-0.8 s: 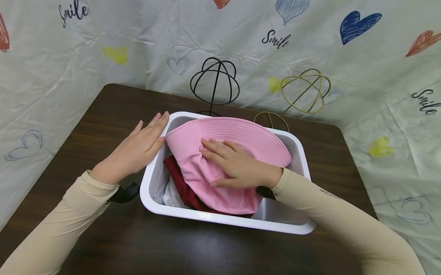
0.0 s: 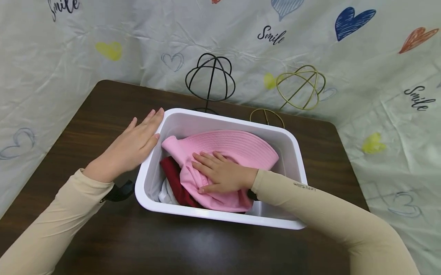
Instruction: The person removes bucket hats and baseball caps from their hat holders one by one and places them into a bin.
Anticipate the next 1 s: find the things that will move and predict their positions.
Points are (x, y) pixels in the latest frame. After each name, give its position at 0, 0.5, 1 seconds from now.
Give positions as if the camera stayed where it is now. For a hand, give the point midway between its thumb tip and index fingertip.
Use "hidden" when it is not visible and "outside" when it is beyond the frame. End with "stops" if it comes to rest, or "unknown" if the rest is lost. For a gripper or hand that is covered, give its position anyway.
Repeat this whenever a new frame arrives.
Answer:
right hand: (201, 177) (215, 172) unknown

